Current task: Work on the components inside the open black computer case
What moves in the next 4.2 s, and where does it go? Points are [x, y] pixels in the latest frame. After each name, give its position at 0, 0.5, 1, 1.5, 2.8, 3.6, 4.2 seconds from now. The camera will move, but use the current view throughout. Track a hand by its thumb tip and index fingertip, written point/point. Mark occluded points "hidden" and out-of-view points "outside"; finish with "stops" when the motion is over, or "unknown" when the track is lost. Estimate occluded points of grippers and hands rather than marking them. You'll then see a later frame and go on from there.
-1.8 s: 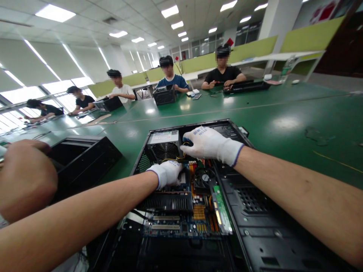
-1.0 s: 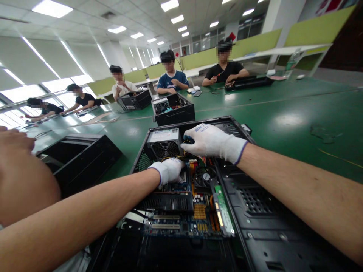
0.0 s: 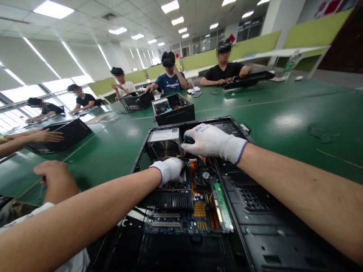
black computer case with blue motherboard: [192, 198] [192, 198] [192, 198] [192, 194] hidden [71, 164] [71, 164]
black computer case with green motherboard: [174, 110] [174, 110] [174, 110] [174, 110] [174, 110] [172, 113] [175, 134]
left hand: [180, 181]/[185, 169] [182, 182]/[183, 170] [186, 175]/[183, 162] [186, 169]/[184, 164] [40, 199]/[62, 189] [72, 163]/[87, 168] [136, 197]/[139, 190]
right hand: [182, 145]/[188, 142] [181, 146]/[188, 144] [200, 143]/[203, 134] [256, 163]/[248, 145] unknown

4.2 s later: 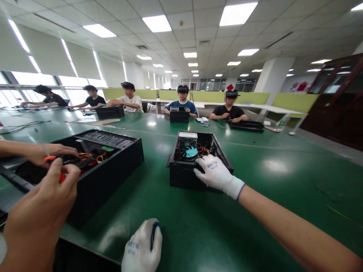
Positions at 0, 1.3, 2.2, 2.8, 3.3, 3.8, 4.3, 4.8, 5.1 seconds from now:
black computer case with green motherboard: [199, 160] [222, 238] [222, 243] stops
CPU cooler with teal fan: [191, 152] [191, 152] [224, 204] [226, 179] stops
left hand: [156, 227]/[157, 218] [214, 270]/[211, 265] [212, 264]/[207, 259] [211, 262]/[206, 258] [211, 261]/[207, 258] [211, 261]/[207, 263] [211, 260]/[207, 260] [212, 260]/[209, 258] [212, 260]/[208, 262]

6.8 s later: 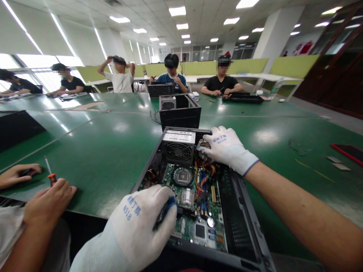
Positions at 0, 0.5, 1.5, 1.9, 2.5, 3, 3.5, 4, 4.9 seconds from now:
black computer case with green motherboard: [195, 195] [195, 195] [195, 195] [195, 195] [195, 195] [195, 195] [195, 195] [195, 195] [186, 189]
CPU cooler with teal fan: [205, 148] [205, 148] [206, 147] [205, 147] [205, 147] [200, 149] [198, 149] [198, 149] [30, 119]
left hand: [173, 206]/[174, 203] [173, 206]/[174, 203] [173, 205]/[174, 204] [173, 206]/[173, 204] [172, 198]/[177, 188] [184, 182]/[184, 172] [183, 179]/[185, 172] [183, 180]/[185, 172] [190, 184]/[184, 168]
right hand: [198, 149]/[207, 142] [199, 148]/[202, 141] [200, 143]/[207, 139] [200, 145]/[205, 136] [200, 147]/[203, 135] [201, 147]/[204, 138] [201, 148]/[204, 138] [201, 148]/[204, 139] [232, 176]/[232, 154]

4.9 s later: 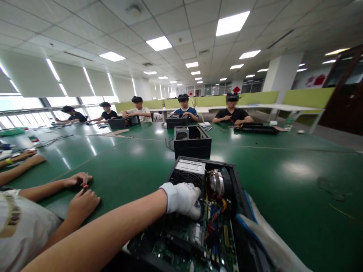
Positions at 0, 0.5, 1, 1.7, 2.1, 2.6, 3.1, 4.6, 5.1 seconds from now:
black computer case with green motherboard: [196, 223] [141, 186] [117, 179] [92, 171] stops
black computer case with dark motherboard: [192, 142] [192, 142] [192, 142] [191, 145] [196, 172] [205, 210] [207, 226] [215, 233] [215, 233]
round silver finned heatsink: hidden hidden hidden hidden [188, 161] [188, 161] [188, 161] [217, 199] [216, 198]
left hand: [200, 218]/[195, 199] [136, 212]/[147, 202] [74, 204]/[82, 189] [91, 192]/[103, 186] [100, 210]/[114, 209] [183, 207]/[178, 211] [186, 241]/[183, 244] [192, 215]/[198, 204] [190, 213]/[195, 204]
right hand: [242, 213]/[242, 190] [166, 178]/[181, 168] unknown

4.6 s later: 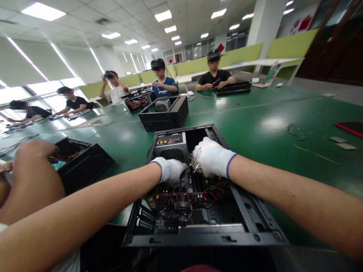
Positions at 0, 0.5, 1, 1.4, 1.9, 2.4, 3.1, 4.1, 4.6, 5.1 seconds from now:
black computer case with dark motherboard: [196, 190] [196, 190] [196, 190] [196, 190] [196, 190] [196, 190] [196, 190] [196, 190] [187, 187] [157, 179]
round silver finned heatsink: [198, 163] [197, 163] [196, 163] [196, 163] [196, 164] [195, 164] [196, 165] [190, 172] [186, 176] [186, 176]
right hand: [206, 176]/[200, 164] [205, 177]/[200, 166] [204, 177]/[199, 166] [203, 177]/[200, 165] [202, 177]/[199, 162] [203, 178]/[198, 162] [201, 178]/[198, 162] [199, 185]/[196, 167] [223, 161]/[218, 149] unknown

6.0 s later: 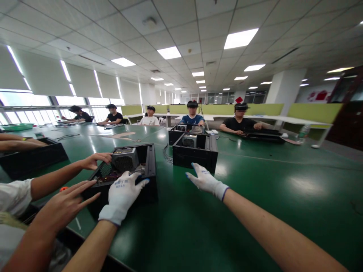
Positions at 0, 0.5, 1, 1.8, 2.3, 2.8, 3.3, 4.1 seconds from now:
black computer case with dark motherboard: [124, 175] [101, 171] stops
black computer case with round-fan graphics card: [195, 152] [195, 153] [195, 153] [214, 183] [230, 207] [246, 238] [255, 251] [254, 252]
CPU cooler with dark blue fan: hidden hidden hidden [250, 235] [250, 235] [250, 235] [250, 235] [221, 222]
left hand: [145, 179]/[139, 174] [182, 209]/[176, 199] [181, 207]/[177, 199] [182, 200]/[177, 190] [206, 217]/[200, 210] outside/[208, 267] outside outside
right hand: [186, 174]/[193, 164] [198, 160]/[203, 150] [195, 155]/[198, 149] [215, 195]/[222, 190] [244, 250]/[253, 239] outside outside [219, 241]/[222, 223]

